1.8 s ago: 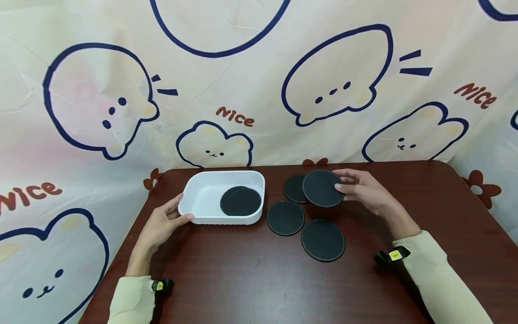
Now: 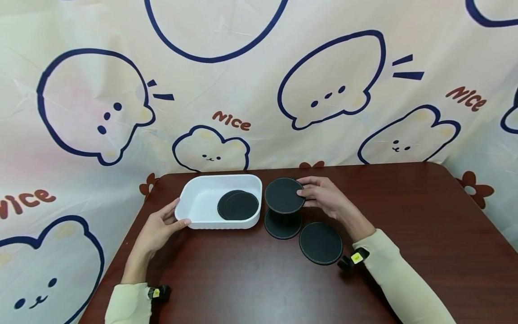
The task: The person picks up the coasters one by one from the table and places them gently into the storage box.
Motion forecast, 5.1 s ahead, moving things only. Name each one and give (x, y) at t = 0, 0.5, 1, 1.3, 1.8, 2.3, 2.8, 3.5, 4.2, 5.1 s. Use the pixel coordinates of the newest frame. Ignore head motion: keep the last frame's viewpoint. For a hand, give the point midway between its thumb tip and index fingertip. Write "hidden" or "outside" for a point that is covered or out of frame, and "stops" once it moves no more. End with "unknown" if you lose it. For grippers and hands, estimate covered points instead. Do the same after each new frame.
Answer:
round black coaster: (285, 195) (276, 194) (266, 195) (259, 196) (248, 195) (241, 195) (231, 193) (233, 194) (241, 202) (241, 202)
right hand: (292, 186) (284, 185) (275, 186) (269, 186) (257, 187) (250, 185) (240, 184) (236, 183) (254, 175) (276, 187)

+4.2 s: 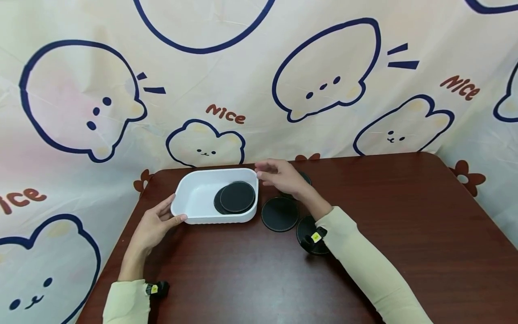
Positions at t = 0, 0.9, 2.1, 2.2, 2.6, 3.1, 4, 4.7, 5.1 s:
round black coaster: (315, 235) (315, 235) (315, 235) (315, 235) (315, 235) (315, 235) (330, 235) (331, 226) (329, 223)
right hand: (250, 170) (272, 181) (312, 200) (313, 201) (321, 209) (316, 221) (321, 219) (323, 212) (324, 207)

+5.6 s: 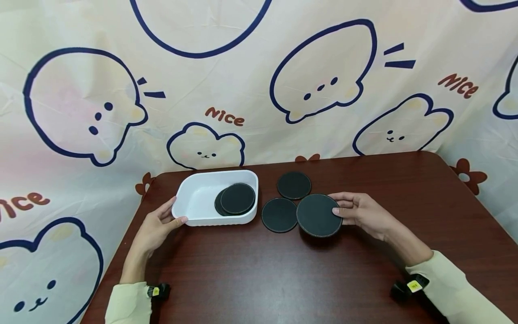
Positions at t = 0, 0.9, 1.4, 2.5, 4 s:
round black coaster: (319, 215) (320, 201) (311, 193) (288, 189) (256, 186)
right hand: (325, 204) (325, 192) (317, 185) (297, 180) (265, 177)

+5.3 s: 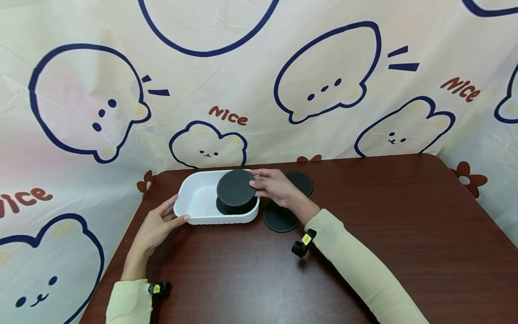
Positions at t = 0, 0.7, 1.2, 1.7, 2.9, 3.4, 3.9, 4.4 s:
right hand: (244, 177) (238, 179) (236, 179) (240, 172) (261, 171) (274, 172) (290, 172) (296, 170)

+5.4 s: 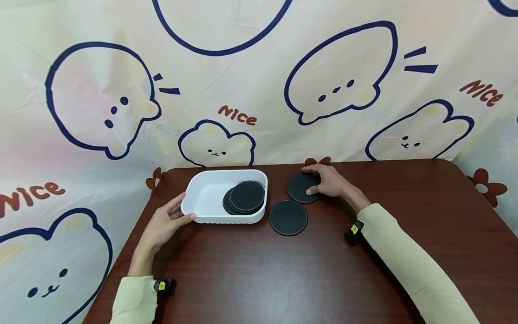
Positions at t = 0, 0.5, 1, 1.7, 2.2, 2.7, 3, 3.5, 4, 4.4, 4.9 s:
round black coaster: (304, 187) (309, 186) (318, 192) (324, 192) (331, 197) (338, 204) (340, 213) (333, 208) (320, 201) (309, 198) (287, 195)
right hand: (299, 179) (308, 178) (318, 181) (327, 181) (335, 185) (343, 192) (345, 199) (339, 197) (327, 190) (315, 187) (294, 183)

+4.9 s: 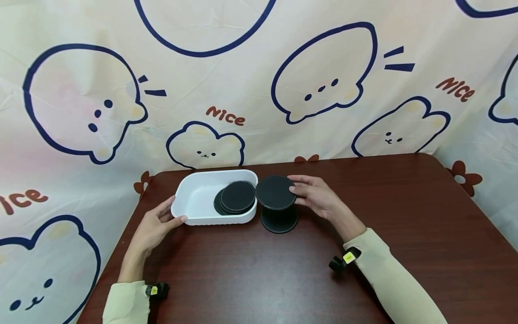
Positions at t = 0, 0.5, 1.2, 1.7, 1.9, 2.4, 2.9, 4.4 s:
round black coaster: (276, 193) (259, 189) (241, 189) (237, 191) (236, 191) (233, 192) (237, 197) (237, 198)
right hand: (284, 182) (268, 179) (250, 179) (244, 179) (243, 179) (237, 180) (243, 177) (283, 191)

